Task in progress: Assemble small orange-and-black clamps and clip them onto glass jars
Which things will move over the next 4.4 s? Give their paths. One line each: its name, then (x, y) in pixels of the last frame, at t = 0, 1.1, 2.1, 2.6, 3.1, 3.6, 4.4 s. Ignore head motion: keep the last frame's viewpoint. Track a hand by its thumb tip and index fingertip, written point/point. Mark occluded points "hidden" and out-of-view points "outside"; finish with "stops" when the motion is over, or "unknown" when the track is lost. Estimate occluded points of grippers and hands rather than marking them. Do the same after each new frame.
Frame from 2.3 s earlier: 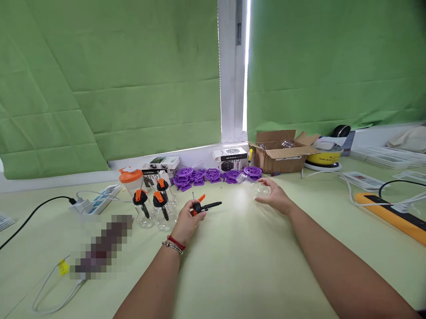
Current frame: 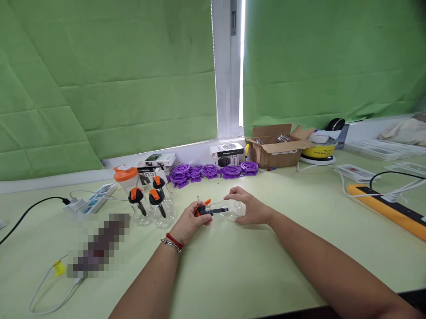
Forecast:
right hand: (238, 221)/(224, 200) (233, 193)/(227, 196) (234, 195)/(227, 204) (234, 215)/(227, 189) (236, 216)/(227, 189) (234, 203)/(226, 200) (234, 194)/(226, 195)

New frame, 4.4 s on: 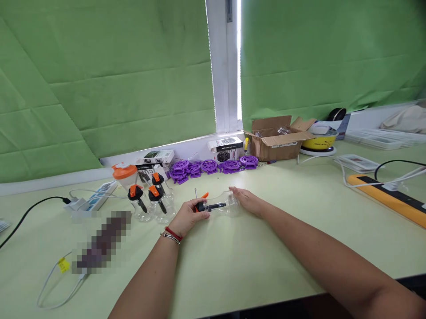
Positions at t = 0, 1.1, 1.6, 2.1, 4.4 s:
right hand: (233, 189)/(226, 190) (234, 208)/(226, 184) (232, 198)/(227, 202) (234, 189)/(227, 188) (234, 208)/(226, 183)

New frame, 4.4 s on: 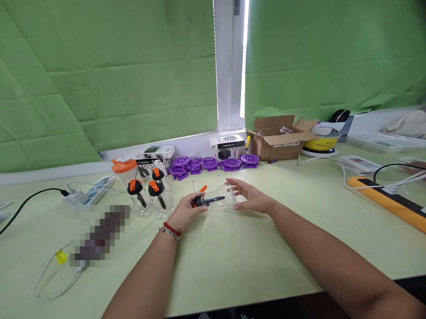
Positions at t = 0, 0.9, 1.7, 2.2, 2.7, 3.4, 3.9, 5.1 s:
left hand: (209, 208)/(207, 194) (211, 212)/(210, 197) (199, 190)/(203, 199) (202, 191)/(205, 203) (205, 193)/(206, 204) (202, 191)/(203, 203) (205, 194)/(204, 202) (208, 196)/(205, 203)
right hand: (234, 206)/(226, 180) (234, 188)/(226, 195) (231, 209)/(224, 185) (232, 210)/(224, 187) (230, 197)/(225, 189) (234, 200)/(228, 181) (232, 188)/(228, 193) (233, 183)/(231, 196)

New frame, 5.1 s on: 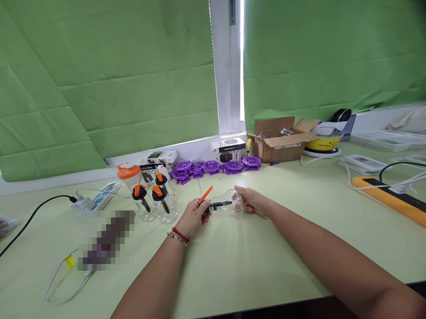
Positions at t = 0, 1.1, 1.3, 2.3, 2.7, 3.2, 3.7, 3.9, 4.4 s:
orange-and-black pump head: (206, 206) (196, 198) (195, 197) (219, 182) (225, 176) (225, 168) stops
clear glass jar: (232, 202) (220, 208) (220, 206) (221, 201) (226, 193) (227, 183) stops
glass jar with orange-and-black pump: (164, 204) (164, 204) (164, 204) (160, 201) (183, 196) (206, 183) (208, 179) stops
glass jar with orange-and-black pump: (144, 203) (144, 203) (144, 203) (144, 203) (144, 203) (144, 203) (144, 203) (144, 203) (149, 194)
left hand: (210, 199)/(208, 207) (201, 194)/(200, 200) (204, 195)/(200, 196) (169, 198)/(145, 195) (188, 198)/(177, 197) (209, 192)/(203, 184) (204, 187)/(198, 179) (171, 187)/(151, 179) (159, 194)/(146, 190)
right hand: (235, 186)/(234, 199) (227, 199)/(221, 196) (220, 220)/(219, 192) (221, 213)/(223, 190) (226, 202)/(229, 185) (227, 193)/(230, 178) (227, 192)/(230, 177) (227, 192)/(230, 177) (230, 190)/(233, 175)

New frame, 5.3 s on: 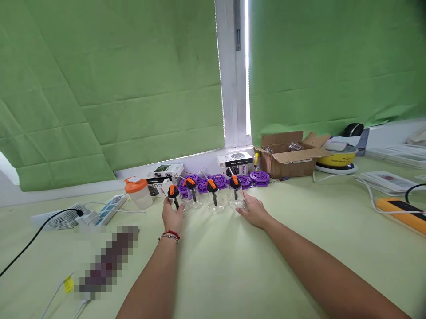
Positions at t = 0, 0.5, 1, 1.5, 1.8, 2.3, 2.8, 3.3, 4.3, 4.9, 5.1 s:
orange-and-black pump head: (173, 192) (176, 209) (201, 228) (199, 228) (197, 224) (202, 227) (204, 227) (192, 227) (200, 236) (208, 259) (209, 258)
clear glass jar: (178, 208) (196, 216) (230, 232) (227, 229) (225, 224) (229, 229) (230, 228) (247, 211) (286, 191) stops
left hand: (183, 202)/(173, 196) (200, 213)/(189, 205) (204, 216)/(202, 228) (196, 212)/(199, 227) (194, 214)/(197, 225) (197, 215)/(199, 225) (200, 215)/(201, 227) (188, 212)/(191, 223) (201, 219)/(203, 227) (222, 241)/(217, 253) (223, 242)/(217, 253)
right hand: (238, 207)/(241, 191) (235, 207)/(233, 201) (226, 224)/(229, 219) (231, 247)/(226, 211) (234, 238)/(230, 204) (234, 221)/(227, 212) (233, 218)/(229, 210) (252, 223)/(246, 196) (279, 201)/(295, 199) (229, 218)/(236, 231) (229, 221)/(236, 230)

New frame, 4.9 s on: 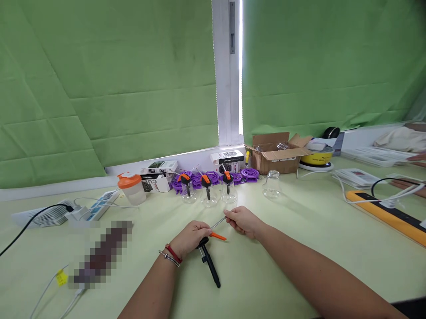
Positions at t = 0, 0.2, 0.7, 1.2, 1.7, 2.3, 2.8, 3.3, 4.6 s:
orange-and-black pump head: (203, 244) (204, 243) (202, 243) (201, 244) (200, 241) (187, 234) (192, 222) (199, 223) (211, 219)
left hand: (215, 230)/(210, 241) (216, 230)/(211, 240) (212, 229)/(211, 239) (211, 230)/(209, 238) (210, 228)/(208, 238) (196, 219)/(194, 227) (191, 206)/(193, 218) (201, 210)/(199, 219) (220, 238)/(209, 203)
right hand: (222, 210)/(228, 222) (222, 213)/(228, 221) (219, 216)/(224, 220) (219, 216)/(224, 219) (221, 217)/(222, 216) (209, 217)/(212, 217) (217, 210)/(212, 231) (216, 219)/(219, 236) (211, 226)/(213, 233)

